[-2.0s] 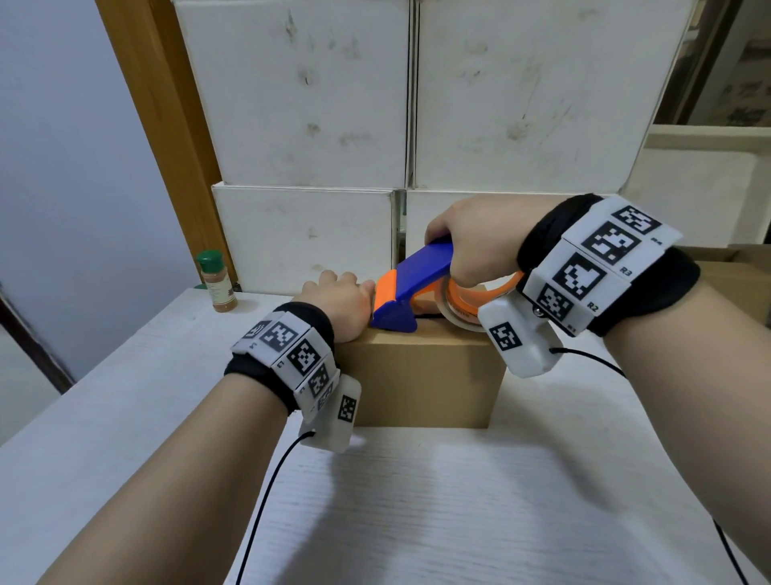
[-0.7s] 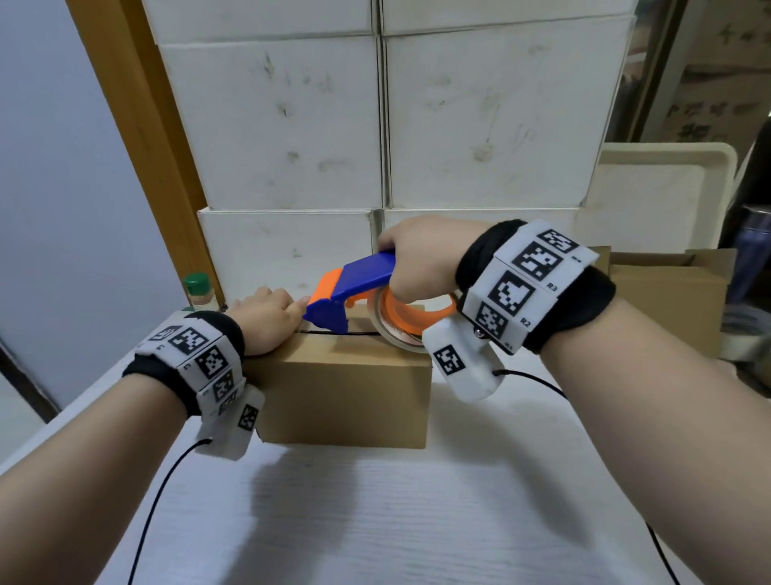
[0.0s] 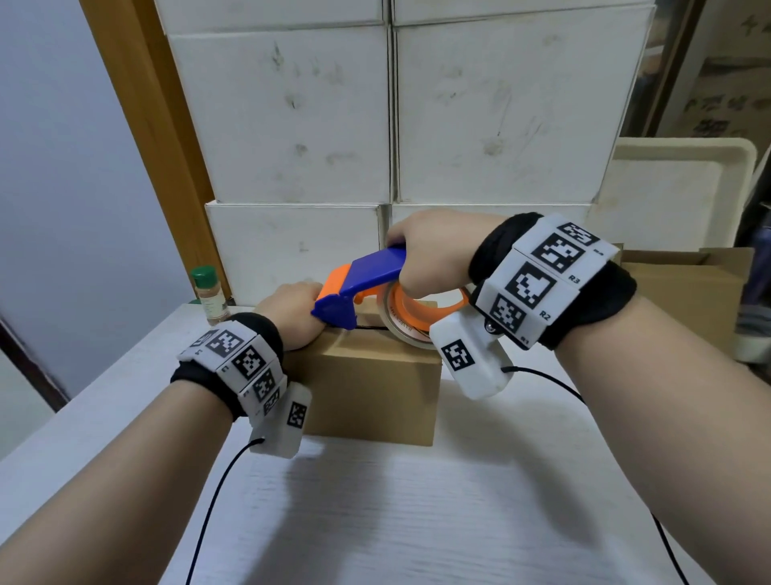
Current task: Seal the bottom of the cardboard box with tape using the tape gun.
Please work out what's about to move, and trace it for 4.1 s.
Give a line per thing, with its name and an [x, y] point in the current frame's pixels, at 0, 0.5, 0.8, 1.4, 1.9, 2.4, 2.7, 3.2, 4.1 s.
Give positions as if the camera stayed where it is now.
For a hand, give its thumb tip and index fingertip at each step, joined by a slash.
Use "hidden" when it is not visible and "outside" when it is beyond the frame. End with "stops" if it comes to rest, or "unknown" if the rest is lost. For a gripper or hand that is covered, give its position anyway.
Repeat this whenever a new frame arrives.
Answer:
closed brown cardboard box: [355, 376] [359, 377] [360, 377] [360, 374] [359, 374] [362, 374] [360, 374] [339, 374] [330, 373]
blue and orange tape gun: [388, 296] [397, 300] [401, 301] [436, 300] [440, 311] [438, 313] [438, 313] [423, 314] [419, 318]
left hand: [330, 309]/[329, 311] [329, 303]/[331, 290] [328, 312]/[330, 298] [343, 303]/[342, 296] [337, 306]/[339, 294] [331, 299]/[329, 290] [327, 291]/[324, 279] [308, 284]/[312, 280] [344, 310]/[348, 283]
right hand: [409, 279]/[391, 269] [423, 282]/[397, 273] [424, 284]/[397, 272] [459, 291]/[434, 279] [461, 302]/[434, 288] [460, 298]/[436, 287] [458, 297]/[435, 288] [441, 301]/[423, 289] [444, 308]/[423, 296]

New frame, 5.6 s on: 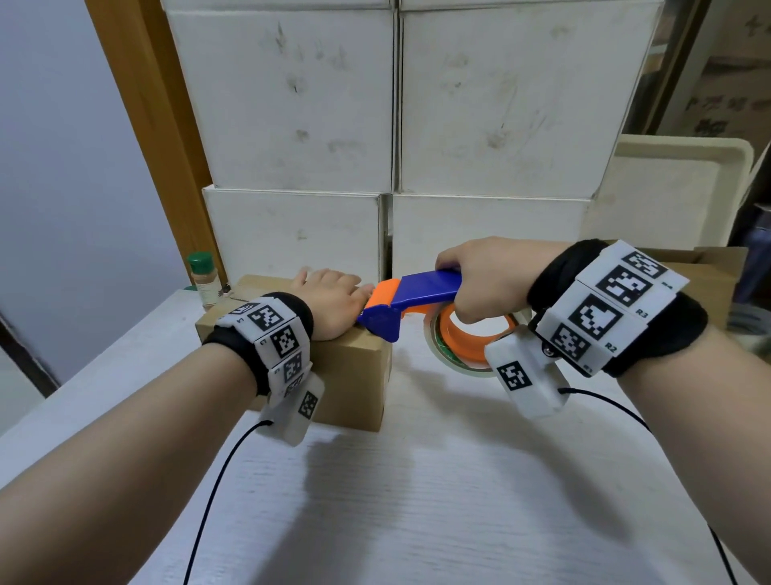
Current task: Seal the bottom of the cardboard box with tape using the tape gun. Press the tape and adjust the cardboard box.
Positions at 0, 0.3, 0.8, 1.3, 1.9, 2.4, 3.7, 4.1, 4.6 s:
closed brown cardboard box: [304, 352] [293, 350] [275, 341] [274, 342] [275, 342] [274, 341] [316, 343] stops
blue and orange tape gun: [438, 315] [430, 317] [447, 319] [433, 332] [426, 352] [435, 348] [432, 358] stops
left hand: [362, 291]/[358, 284] [351, 294]/[352, 277] [333, 279]/[330, 278] [335, 279]/[330, 278] [338, 277]/[331, 279] [340, 278]/[331, 281] [387, 274]/[362, 270] stops
right hand: [460, 308]/[437, 287] [454, 312]/[431, 292] [470, 315]/[444, 292] [451, 329]/[428, 308] [439, 347]/[431, 339] [451, 350]/[455, 336] [415, 273]/[416, 322] [407, 272]/[408, 322] [406, 277]/[407, 323]

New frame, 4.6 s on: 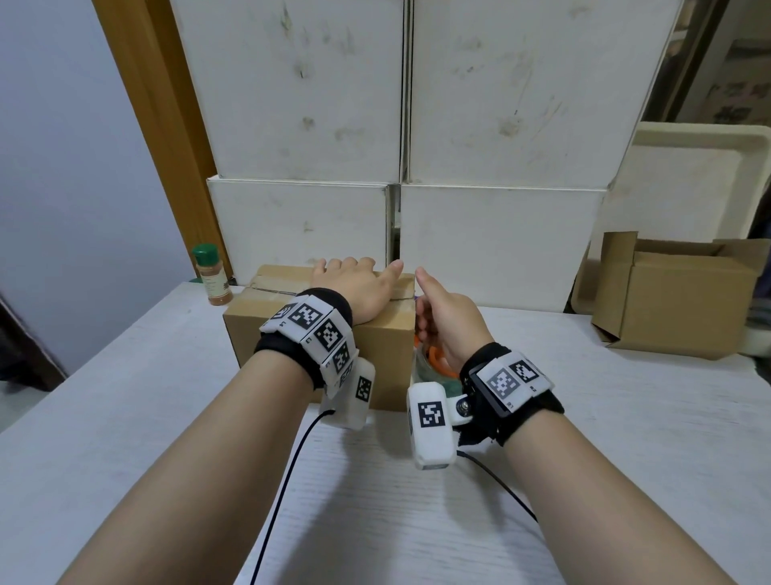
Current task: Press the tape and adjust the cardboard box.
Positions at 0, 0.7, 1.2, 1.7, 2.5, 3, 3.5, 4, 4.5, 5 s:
closed brown cardboard box: [324, 337] [325, 337] [325, 338] [324, 338] [327, 338] [331, 335] [343, 335] [361, 333] stops
left hand: [394, 266]/[369, 263] [391, 264]/[373, 262] [398, 269]/[367, 267] [399, 268]/[367, 268] [380, 249]/[368, 252] [333, 256]/[348, 233] [341, 270]/[343, 247] [370, 266]/[322, 277] [364, 263]/[329, 270] [363, 262]/[328, 267]
right hand: [415, 269]/[417, 316] [417, 281]/[412, 327] [422, 277]/[406, 318] [420, 291]/[409, 312] [430, 254]/[431, 260] [346, 280]/[382, 272] [397, 278]/[413, 257] [383, 258]/[413, 276] [355, 286]/[402, 269] [366, 286]/[400, 264]

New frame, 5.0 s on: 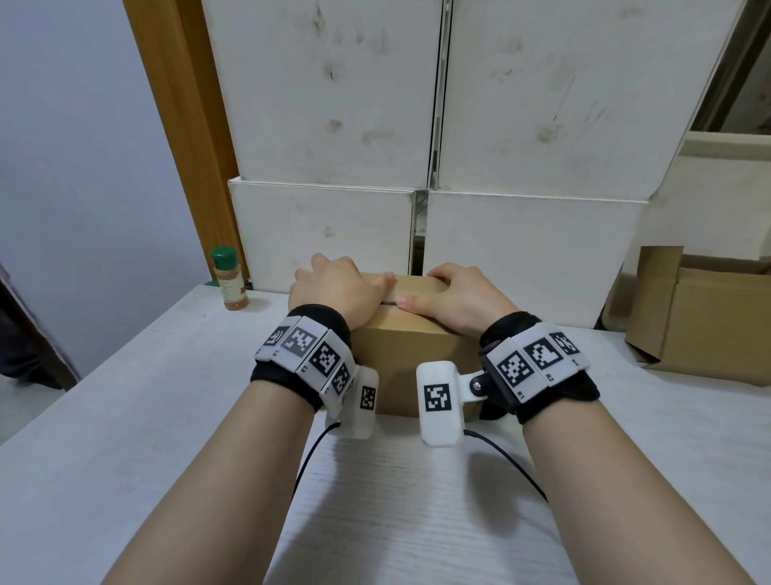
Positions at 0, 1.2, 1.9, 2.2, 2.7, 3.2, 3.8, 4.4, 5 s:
left hand: [390, 271]/[351, 274] [398, 286]/[360, 269] [366, 287]/[328, 261] [337, 280]/[325, 261] [320, 268]/[328, 260] [316, 272]/[326, 301] [327, 274]/[343, 297] [322, 275]/[346, 289] [326, 272]/[340, 304]
right hand: [394, 296]/[427, 274] [398, 285]/[455, 260] [432, 296]/[463, 274] [454, 300]/[449, 296] [468, 293]/[464, 299] [480, 265]/[445, 286] [383, 266]/[402, 249] [299, 284]/[340, 299] [366, 299]/[390, 299]

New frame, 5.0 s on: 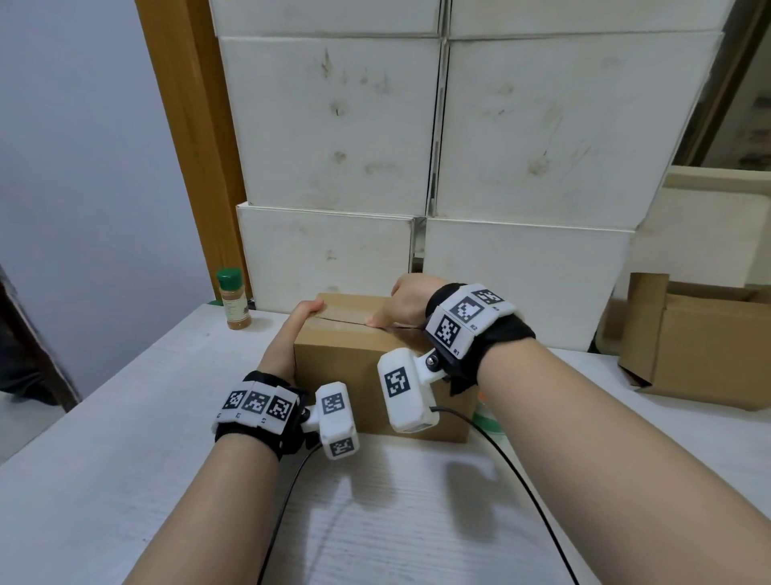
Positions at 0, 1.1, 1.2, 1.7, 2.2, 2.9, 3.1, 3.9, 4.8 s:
closed brown cardboard box: [383, 364] [386, 364] [385, 364] [387, 365] [390, 365] [388, 355] [395, 331] [397, 361] [398, 362]
left hand: [329, 295]/[341, 325] [328, 298]/[340, 326] [324, 297]/[337, 323] [333, 302]/[331, 311] [366, 311]/[322, 288] [316, 294]/[322, 321] [311, 266]/[330, 291] [373, 307]/[350, 330] [350, 307]/[351, 330]
right hand: [366, 321]/[390, 322] [461, 330]/[461, 333] [477, 334]/[460, 328] [430, 291]/[460, 304] [426, 313]/[462, 290] [476, 299]/[465, 324] [495, 282]/[474, 299] [450, 281]/[447, 300] [469, 288]/[441, 315]

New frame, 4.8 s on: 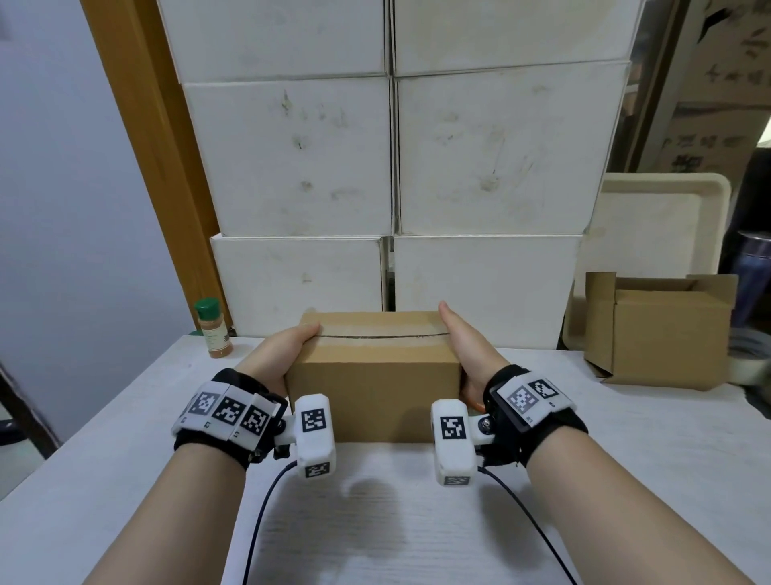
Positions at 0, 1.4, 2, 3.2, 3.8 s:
closed brown cardboard box: [375, 375] [391, 374] [418, 357] [414, 374] [414, 374]
left hand: [324, 327]/[328, 349] [315, 324]/[331, 343] [366, 312]/[364, 316] [368, 323]/[355, 339] [377, 325]/[350, 338]
right hand: [433, 300]/[412, 327] [462, 303]/[446, 336] [466, 276]/[466, 297] [425, 327]/[464, 321] [420, 333]/[465, 326]

